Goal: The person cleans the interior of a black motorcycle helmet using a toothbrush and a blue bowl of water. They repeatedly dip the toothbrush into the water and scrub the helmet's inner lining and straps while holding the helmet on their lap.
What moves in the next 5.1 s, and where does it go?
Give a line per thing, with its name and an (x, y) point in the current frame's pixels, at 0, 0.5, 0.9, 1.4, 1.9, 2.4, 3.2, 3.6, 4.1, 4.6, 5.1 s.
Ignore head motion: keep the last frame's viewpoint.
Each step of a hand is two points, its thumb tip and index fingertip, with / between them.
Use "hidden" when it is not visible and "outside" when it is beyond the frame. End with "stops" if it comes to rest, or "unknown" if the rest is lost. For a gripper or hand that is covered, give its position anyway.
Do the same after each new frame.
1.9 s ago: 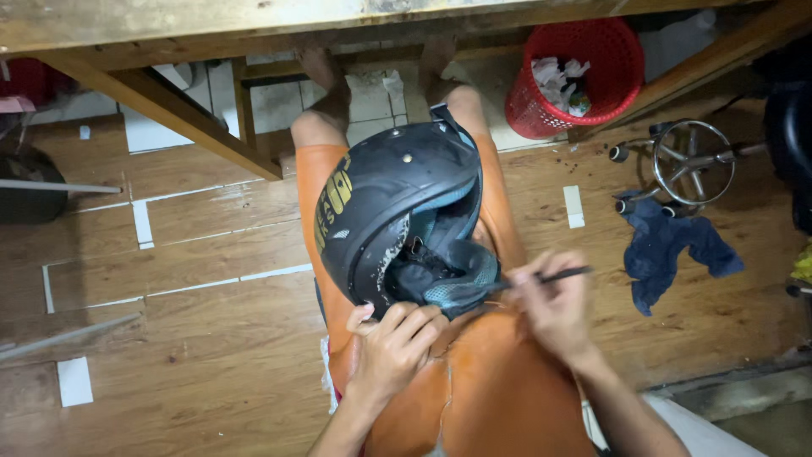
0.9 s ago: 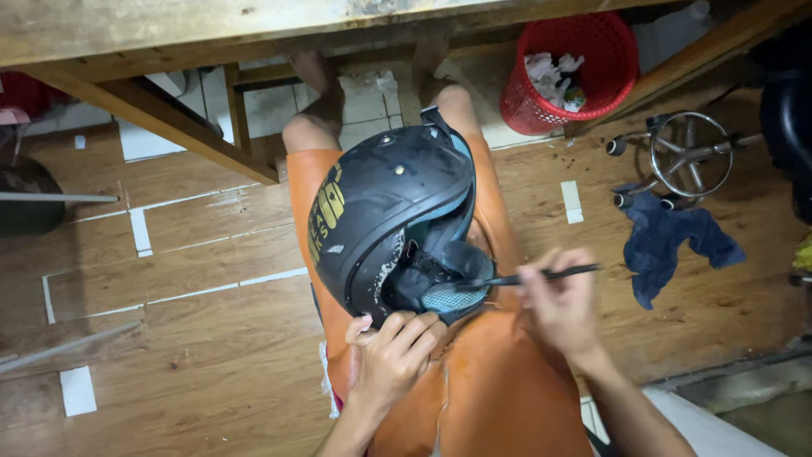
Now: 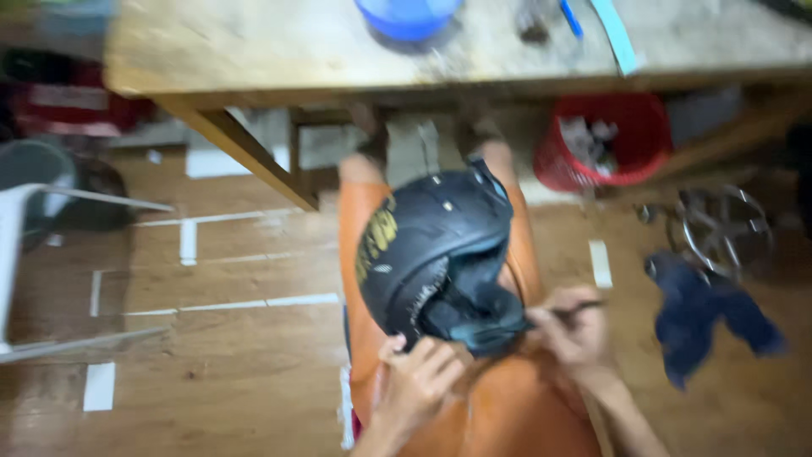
black motorcycle helmet: (436, 263) (427, 264) (429, 262) (429, 263) (438, 266) (430, 267) (429, 281) (442, 276) (424, 256) (429, 257) (431, 258)
black toothbrush: (543, 319) (628, 175) (599, 168) outside outside outside outside outside (642, 216) (542, 320) (507, 327)
left hand: (448, 367)/(460, 366) (451, 353)/(461, 361) (446, 353)/(466, 356) (458, 339)/(466, 352) (446, 346)/(460, 346) (451, 351)/(459, 357) (450, 365)/(468, 371) (490, 374)/(476, 373) (450, 353)/(464, 347) (450, 356)/(458, 375) (447, 357)/(468, 364)
right hand: (533, 315)/(562, 312) (654, 165)/(689, 166) (619, 162)/(649, 161) outside outside outside outside outside (671, 209)/(715, 230) (552, 314)/(577, 313) (513, 320)/(536, 324)

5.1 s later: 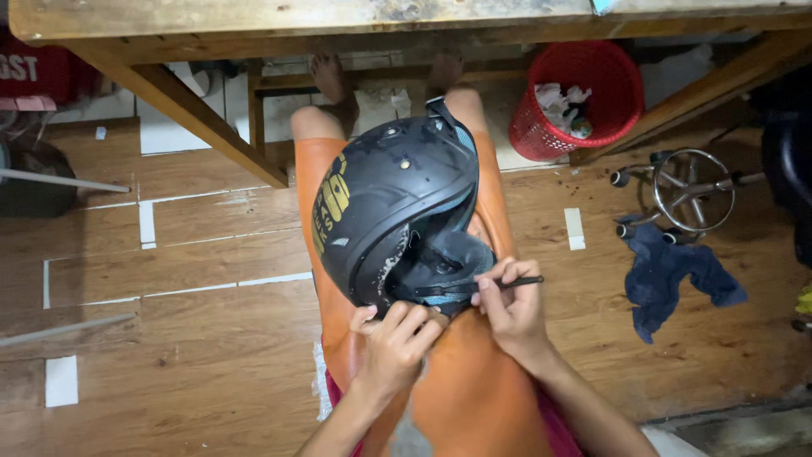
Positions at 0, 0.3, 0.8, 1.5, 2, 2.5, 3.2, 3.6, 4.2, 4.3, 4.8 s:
black toothbrush: (480, 287) (483, 287) (537, 269) (495, 281) (520, 270) (506, 283) (505, 285) (525, 277) (520, 279) (533, 274) (492, 284)
left hand: (418, 319)/(440, 325) (435, 320)/(435, 334) (435, 313)/(436, 334) (425, 323)/(431, 340) (422, 317)/(433, 337) (425, 315)/(430, 336) (423, 315)/(430, 337) (421, 317)/(426, 340) (426, 315)/(433, 334) (421, 314)/(424, 344) (423, 316)/(425, 342)
right hand: (487, 280)/(510, 282) (489, 279)/(514, 283) (547, 261)/(575, 263) (498, 272)/(523, 270) (530, 264)/(556, 261) (509, 276)/(537, 270) (510, 277)/(536, 275) (533, 269)/(559, 269) (523, 271)/(551, 271) (542, 263)/(570, 268) (493, 277)/(521, 277)

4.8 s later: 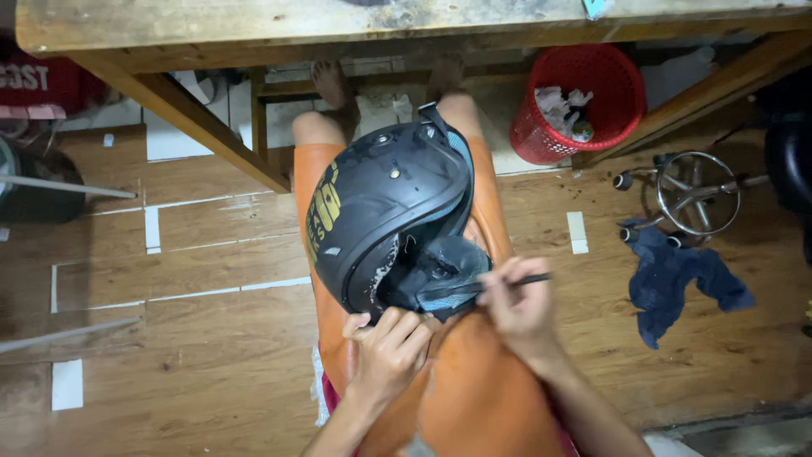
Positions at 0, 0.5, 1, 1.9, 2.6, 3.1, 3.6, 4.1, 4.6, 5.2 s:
black motorcycle helmet: (393, 222) (389, 222) (390, 222) (392, 224) (393, 224) (389, 222) (384, 221) (354, 243) (376, 233) (390, 229)
black toothbrush: (486, 287) (542, 271) (531, 257) (534, 245) (503, 284) (541, 242) (629, 182) outside outside (519, 268)
left hand: (416, 319)/(418, 346) (412, 316)/(419, 344) (420, 315)/(427, 333) (422, 315)/(429, 332) (420, 316)/(431, 330) (416, 316)/(429, 328) (410, 309)/(419, 307) (366, 339)/(366, 340) (387, 331)/(386, 332) (407, 328)/(404, 330)
right hand: (487, 279)/(514, 279) (553, 263)/(580, 267) (530, 251)/(548, 250) (540, 235)/(562, 236) (507, 274)/(534, 272) (548, 234)/(575, 231) (655, 173)/(678, 182) outside outside (535, 264)/(556, 251)

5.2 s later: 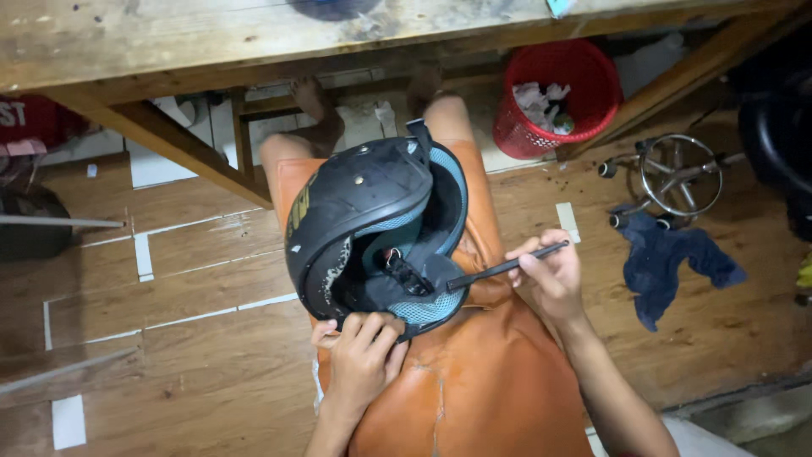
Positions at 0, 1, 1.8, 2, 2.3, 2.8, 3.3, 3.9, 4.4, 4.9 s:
black toothbrush: (507, 265) (484, 270) (494, 264) (516, 257) (513, 270) (465, 294) (516, 291) (487, 303) (477, 309) (468, 303)
left hand: (402, 335)/(399, 336) (402, 327)/(413, 333) (397, 330)/(411, 336) (397, 328)/(412, 333) (399, 329)/(414, 333) (395, 332)/(412, 336) (399, 330)/(414, 337) (398, 331)/(412, 338) (399, 339)/(407, 353) (397, 338)/(410, 349)
right hand: (523, 260)/(543, 245) (490, 258)/(512, 245) (502, 255)/(526, 241) (528, 247)/(553, 237) (523, 260)/(549, 251) (473, 285)/(498, 278) (528, 286)/(557, 281) (494, 296)/(522, 293) (479, 304)/(506, 296) (474, 297)/(500, 292)

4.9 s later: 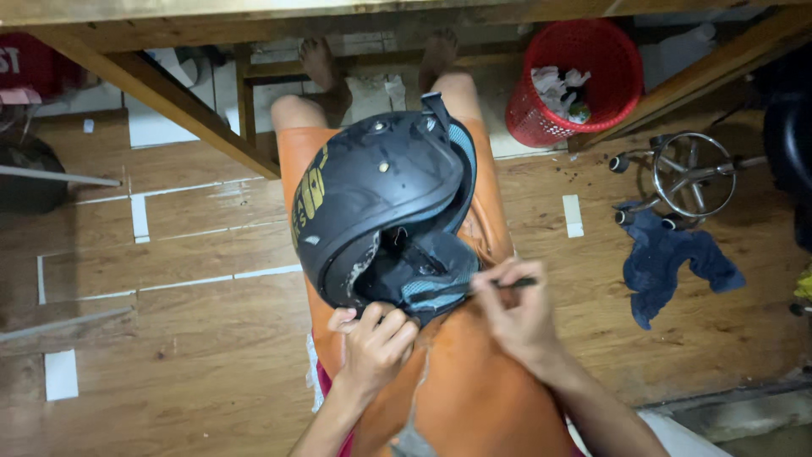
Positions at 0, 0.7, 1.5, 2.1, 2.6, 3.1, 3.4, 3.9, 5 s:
black motorcycle helmet: (384, 213) (381, 213) (382, 211) (379, 219) (386, 222) (386, 222) (385, 222) (386, 221) (383, 230)
black toothbrush: (472, 288) (507, 282) (531, 274) (532, 244) (479, 285) (509, 257) (507, 252) (471, 288) outside
left hand: (397, 318)/(409, 330) (394, 319)/(405, 333) (398, 316)/(408, 332) (394, 323)/(391, 340) (384, 320)/(373, 335) (385, 324)/(379, 334) (387, 323)/(378, 335) (390, 326)/(384, 333) (388, 324)/(390, 333)
right hand: (479, 283)/(506, 279) (516, 278)/(548, 274) (540, 270)/(576, 266) (537, 236)/(572, 229) (483, 272)/(508, 259) (510, 246)/(538, 237) (511, 238)/(534, 234) (474, 276)/(503, 265) outside

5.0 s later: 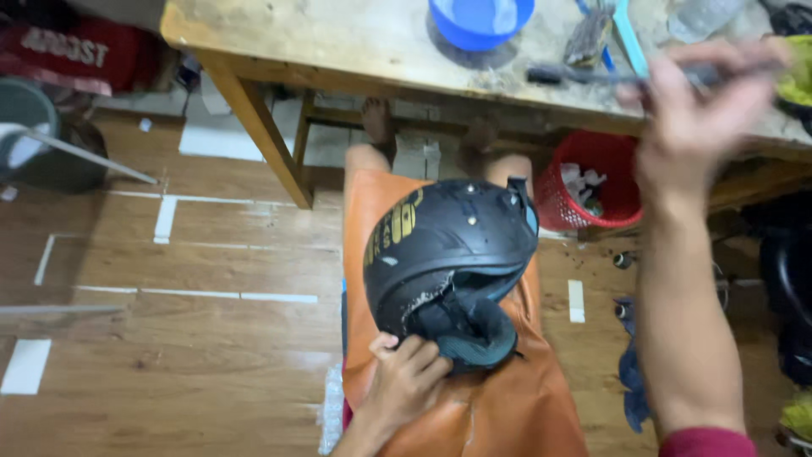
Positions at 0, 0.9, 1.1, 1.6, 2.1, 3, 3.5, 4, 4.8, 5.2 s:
black toothbrush: (647, 76) outside (657, 197) (524, 345) (557, 320) (554, 321) (549, 332) (555, 341) (531, 342) (548, 315)
left hand: (438, 364)/(440, 373) (441, 362)/(437, 365) (447, 367)/(445, 366) (440, 360)/(446, 366) (450, 358)/(447, 369) (455, 358)/(456, 368) (447, 362)/(454, 367) (450, 359)/(458, 363) (441, 360)/(434, 364) (433, 364)/(430, 367)
right hand: (659, 55)/(727, 49) outside (678, 194)/(735, 206) (538, 338)/(563, 335) (566, 313)/(591, 308) (567, 314)/(591, 310) (556, 330)/(584, 324) (562, 337)/(591, 338) (540, 336)/(560, 329) (555, 308)/(576, 309)

